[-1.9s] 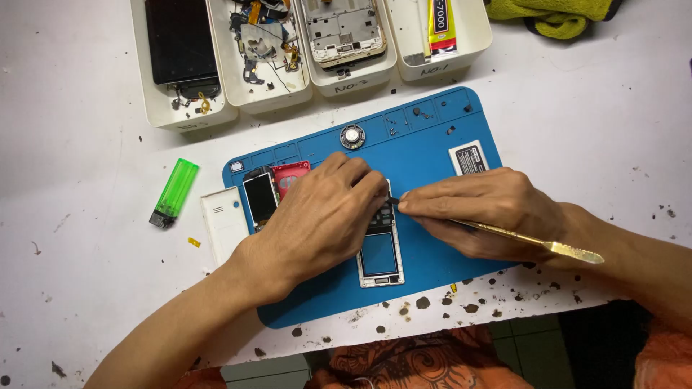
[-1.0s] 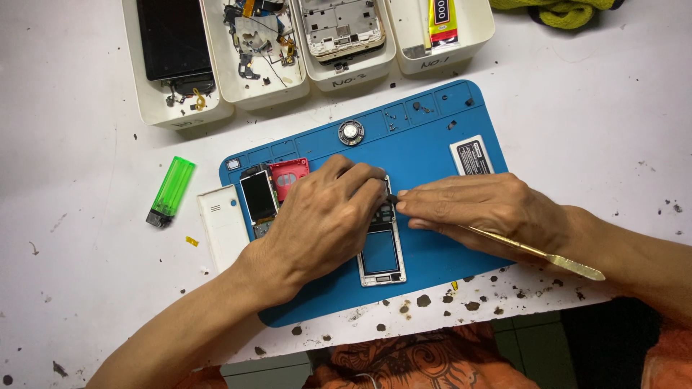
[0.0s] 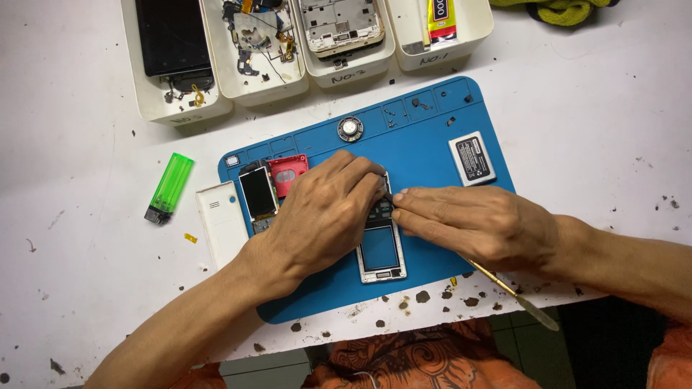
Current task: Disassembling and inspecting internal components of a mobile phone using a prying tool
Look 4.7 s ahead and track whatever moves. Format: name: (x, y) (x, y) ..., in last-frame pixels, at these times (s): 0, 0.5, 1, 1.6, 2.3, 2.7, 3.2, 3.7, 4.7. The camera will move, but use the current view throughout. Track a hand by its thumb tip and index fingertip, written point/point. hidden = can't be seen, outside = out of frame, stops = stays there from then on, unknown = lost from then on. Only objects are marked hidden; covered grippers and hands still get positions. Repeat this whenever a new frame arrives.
gold metal prying tool: (471, 263) (477, 254) (458, 278) (469, 263) (467, 258) (465, 259) (482, 246) (474, 241) (483, 230)
left hand: (376, 182)/(374, 187) (375, 181)/(375, 188) (372, 182)/(377, 185) (373, 183)/(376, 187) (376, 184)/(375, 183) (375, 184)/(375, 182) (381, 182)/(383, 179) (376, 205)/(373, 175) (369, 185)/(365, 178)

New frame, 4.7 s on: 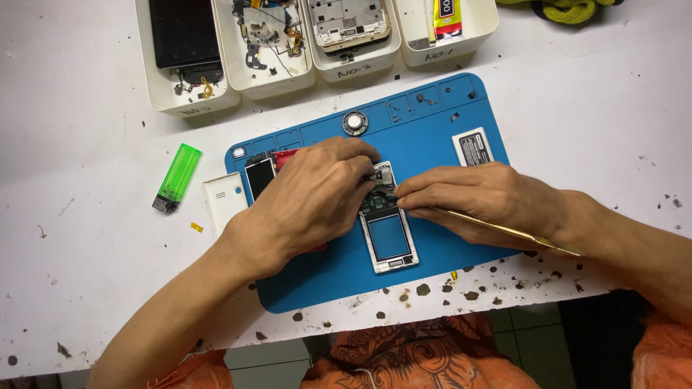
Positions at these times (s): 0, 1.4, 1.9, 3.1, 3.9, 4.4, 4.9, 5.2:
gold metal prying tool: (483, 224) (465, 245) (462, 247) (457, 252) (467, 250) stops
left hand: (372, 179)/(368, 172) (371, 192)/(373, 174) (374, 180)/(373, 175) (374, 182)/(375, 173) (361, 177)/(366, 180) (362, 174)/(368, 174) (372, 177)/(367, 174) (373, 173)/(368, 173)

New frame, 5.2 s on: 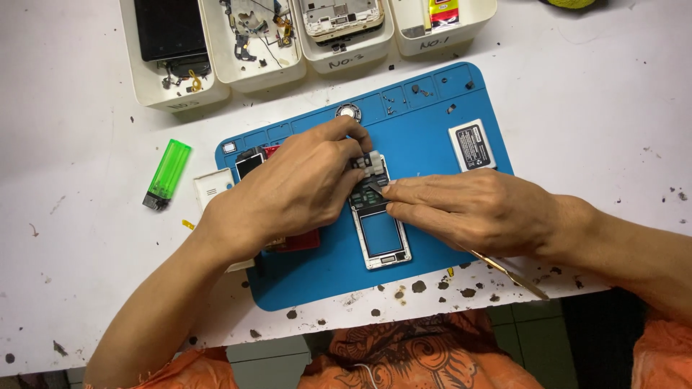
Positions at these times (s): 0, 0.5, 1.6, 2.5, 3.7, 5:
gold metal prying tool: (460, 243) (452, 236) (457, 230) (465, 239) (438, 259) (468, 242)
left hand: (365, 169)/(361, 169) (364, 173)/(358, 171) (328, 178)/(337, 190) (336, 183)/(347, 195) (351, 206)/(361, 171) (334, 193)/(361, 164)
right hand: (417, 212)/(393, 209) (405, 212)/(383, 206) (396, 214)/(381, 207) (403, 215)/(385, 207) (379, 217)/(362, 207) (400, 226)/(386, 220)

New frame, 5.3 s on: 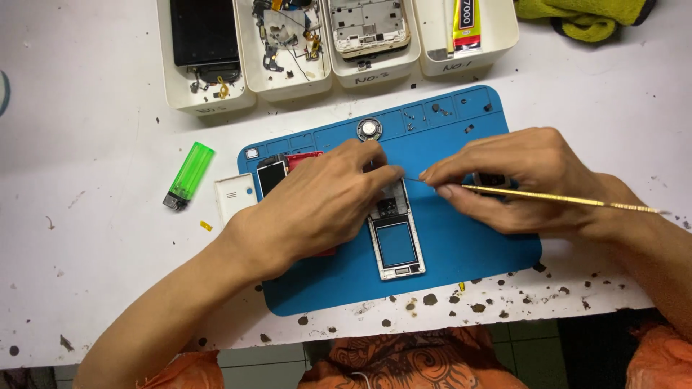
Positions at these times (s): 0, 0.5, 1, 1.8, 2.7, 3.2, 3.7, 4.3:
gold metal prying tool: (535, 196) (538, 157) (527, 161) (516, 166) (520, 167) (511, 168) (510, 159) (514, 159)
left hand: (379, 190)/(391, 180) (374, 196)/(409, 189) (389, 219)/(392, 199) (387, 222)/(392, 184) (388, 227)/(397, 191) (389, 226)/(394, 192) (395, 199)/(390, 193) (384, 185)/(384, 177)
right hand: (438, 193)/(429, 181) (445, 160)/(431, 147) (440, 165)/(426, 152) (432, 191)/(422, 185) (434, 196)/(427, 193) (429, 200)/(421, 198) (428, 189)/(420, 183) (432, 179)/(427, 171)

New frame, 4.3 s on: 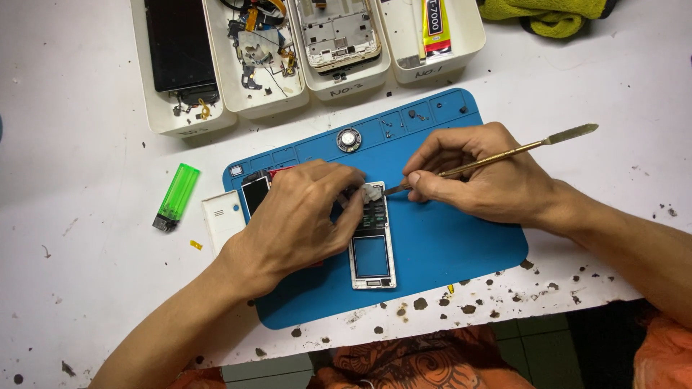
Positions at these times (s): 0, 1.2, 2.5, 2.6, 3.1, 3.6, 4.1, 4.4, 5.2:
gold metal prying tool: (488, 161) (481, 152) (481, 148) (479, 147) (478, 144) (477, 145) (478, 139) (522, 108) (446, 183)
white phone front housing with keypad: (370, 236) (373, 235) (371, 234) (368, 236) (364, 237) (363, 237) (364, 238) (362, 239) (365, 250)
left hand: (364, 194)/(363, 186) (375, 195)/(363, 199) (372, 204)/(368, 198) (372, 204)/(368, 197) (378, 205)/(372, 198) (378, 205)/(373, 200) (379, 207)/(370, 198) (377, 206)/(366, 203) (383, 255)/(392, 216)
right hand: (410, 186)/(405, 178) (403, 178)/(396, 174) (407, 175)/(392, 184) (405, 173)/(391, 185) (404, 173)/(390, 186) (405, 173)/(390, 187) (409, 165)/(391, 182) (439, 134)/(414, 164) (422, 200)/(418, 171)

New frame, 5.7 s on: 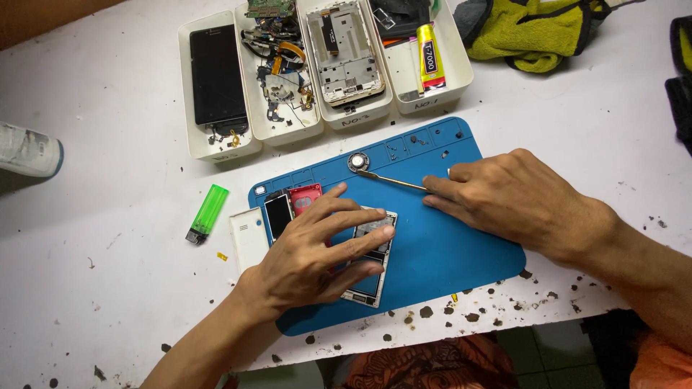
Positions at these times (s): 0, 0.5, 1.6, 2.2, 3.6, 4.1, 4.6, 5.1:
gold metal prying tool: (435, 191) (417, 199) (394, 199) stops
white phone front housing with keypad: (371, 257) (360, 261) (372, 264) (375, 245) (370, 230) (371, 225) (371, 226) (378, 229)
left hand: (381, 268)/(389, 232) (294, 234)/(323, 265) (308, 215)/(312, 241) (306, 214)/(306, 234) (367, 245)/(365, 210) (370, 255)/(362, 211) (322, 230)/(308, 214) (331, 282)/(324, 186)
right hand: (434, 208)/(427, 182) (434, 206)/(438, 182) (413, 263)/(380, 217) (408, 260)/(397, 209) (392, 244)/(385, 233) (437, 221)/(427, 179) (413, 249)/(391, 192) (422, 246)/(396, 205)

